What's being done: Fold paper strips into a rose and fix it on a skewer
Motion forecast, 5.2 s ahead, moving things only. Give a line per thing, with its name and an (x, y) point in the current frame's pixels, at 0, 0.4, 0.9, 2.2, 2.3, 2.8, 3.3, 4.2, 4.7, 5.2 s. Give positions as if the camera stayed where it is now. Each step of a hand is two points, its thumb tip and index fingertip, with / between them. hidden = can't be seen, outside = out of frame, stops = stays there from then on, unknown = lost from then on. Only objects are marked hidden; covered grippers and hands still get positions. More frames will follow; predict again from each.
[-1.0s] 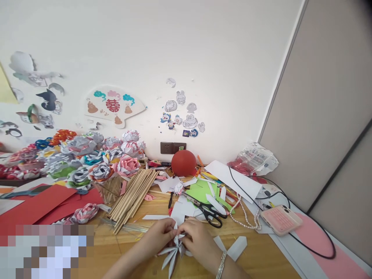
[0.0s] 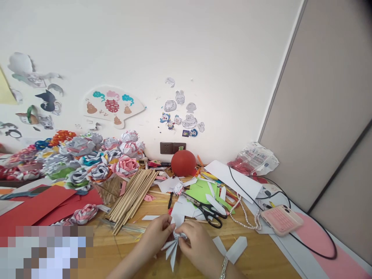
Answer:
white folded paper rose with pointed strips: (176, 241) (178, 223) (181, 210) (179, 229) (180, 229) (180, 226) (181, 226) (181, 228) (182, 250) (180, 245)
left hand: (178, 224)/(173, 230) (176, 212)/(170, 219) (180, 220)/(176, 222) (179, 223)/(179, 224) (180, 223)/(179, 224) (179, 223)/(180, 223) (178, 222)/(180, 227) (177, 227)/(180, 231) (183, 235)/(177, 236) (178, 232)/(175, 237)
right hand: (183, 239)/(174, 236) (188, 223)/(184, 217) (190, 210)/(187, 212) (186, 226)/(180, 221) (185, 226)/(180, 222) (185, 224)/(182, 224) (186, 224)/(182, 226) (186, 227)/(182, 232) (187, 234)/(185, 234) (188, 232)/(185, 232)

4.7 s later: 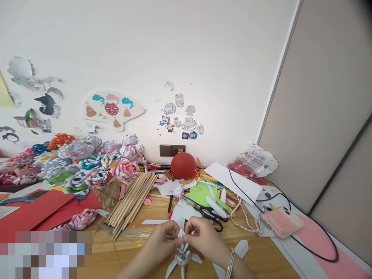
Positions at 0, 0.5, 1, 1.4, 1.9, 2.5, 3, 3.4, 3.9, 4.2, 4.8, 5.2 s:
white folded paper rose with pointed strips: (183, 255) (181, 250) (180, 254) (179, 251) (179, 251) (178, 252) (180, 254) (177, 234) (180, 223) (181, 225) (182, 223) (181, 222)
left hand: (184, 239)/(178, 240) (178, 237)/(175, 241) (175, 245)/(175, 244) (174, 243)/(177, 242) (179, 236)/(182, 228) (179, 230)/(174, 241) (181, 234)/(175, 244) (175, 218)/(172, 230) (178, 223)/(181, 213) (181, 229)/(184, 219) (182, 228)/(183, 217) (179, 226)/(180, 217)
right hand: (187, 239)/(185, 238) (189, 236)/(186, 236) (185, 242)/(183, 241) (184, 242)/(182, 239) (185, 243)/(179, 242) (180, 244)/(174, 249) (178, 251)/(172, 251) (188, 225)/(181, 224) (184, 227)/(180, 217) (183, 228)/(180, 220) (186, 224)/(183, 221) (188, 226)/(186, 214)

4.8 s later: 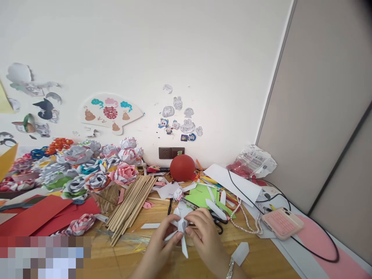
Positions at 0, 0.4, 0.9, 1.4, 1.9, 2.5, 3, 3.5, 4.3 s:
white folded paper rose with pointed strips: (182, 226) (181, 225) (179, 221) (180, 227) (181, 231) (183, 233) (183, 236) (182, 250) (182, 255)
left hand: (181, 231)/(182, 220) (179, 229)/(179, 220) (179, 226)/(175, 216) (178, 232)/(179, 221) (178, 235)/(180, 228) (180, 233)/(182, 230) (179, 233)/(180, 234) (182, 236)/(179, 241) (182, 241)/(175, 242)
right hand: (186, 227)/(183, 224) (187, 229)/(185, 217) (188, 226)/(186, 213) (187, 226)/(181, 229) (188, 229)/(181, 227) (187, 234)/(185, 226) (185, 235)/(186, 231) (181, 241)/(187, 237) (186, 239)/(185, 239)

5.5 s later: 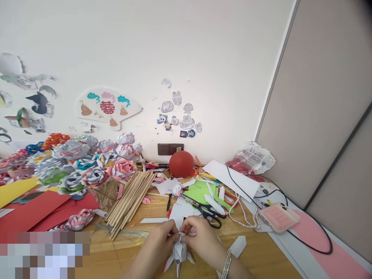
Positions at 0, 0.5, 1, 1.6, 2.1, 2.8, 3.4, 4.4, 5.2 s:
white folded paper rose with pointed strips: (180, 250) (182, 253) (180, 249) (176, 246) (175, 245) (177, 239) (180, 239) (179, 240) (180, 223)
left hand: (176, 235)/(176, 240) (174, 245)/(176, 245) (184, 230)/(175, 235) (180, 222)/(171, 229) (180, 223)/(172, 229) (180, 219)/(175, 228) (182, 222)/(175, 229) (182, 224)/(175, 231) (177, 222)/(174, 218)
right hand: (185, 240)/(180, 234) (187, 242)/(179, 240) (187, 239)/(178, 239) (182, 238)/(171, 239) (178, 259)/(170, 242) (179, 242)/(173, 236) (183, 243)/(174, 235) (178, 261)/(172, 234) (183, 231)/(179, 217)

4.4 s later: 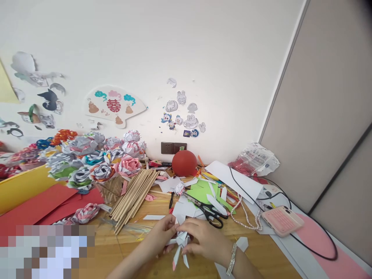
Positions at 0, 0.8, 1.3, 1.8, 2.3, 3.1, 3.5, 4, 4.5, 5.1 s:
white folded paper rose with pointed strips: (181, 238) (182, 221) (183, 219) (183, 218) (185, 218) (183, 209) (182, 234) (183, 235) (183, 239) (183, 241)
left hand: (184, 222)/(177, 229) (180, 220)/(176, 216) (182, 226)/(180, 215) (183, 226)/(183, 213) (182, 225)/(183, 213) (171, 207)/(174, 208) (179, 219)/(181, 220) (184, 226)/(181, 227) (183, 228)/(181, 229) (184, 230)/(182, 231)
right hand: (180, 258)/(174, 231) (185, 229)/(181, 215) (188, 223)/(181, 210) (186, 226)/(181, 211) (189, 220)/(186, 210) (197, 212)/(194, 210) (189, 226)/(187, 216) (186, 228)/(185, 223) (186, 228)/(184, 227) (186, 231)/(184, 228)

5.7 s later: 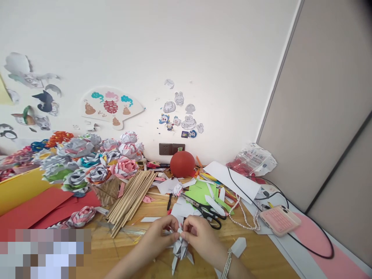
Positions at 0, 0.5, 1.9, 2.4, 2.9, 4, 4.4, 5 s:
white folded paper rose with pointed strips: (181, 246) (180, 247) (181, 250) (181, 247) (179, 243) (175, 219) (174, 221) (178, 218)
left hand: (181, 235)/(177, 235) (175, 236)/(178, 238) (179, 230)/(179, 238) (180, 227)/(176, 237) (177, 224)/(174, 233) (168, 206)/(164, 216) (169, 209)/(166, 219) (175, 212)/(175, 210)
right hand: (184, 235)/(184, 237) (183, 237)/(181, 234) (181, 241)/(179, 242) (182, 235)/(181, 244) (183, 241)/(178, 240) (184, 227)/(179, 205) (183, 230)/(175, 213) (186, 226)/(180, 207)

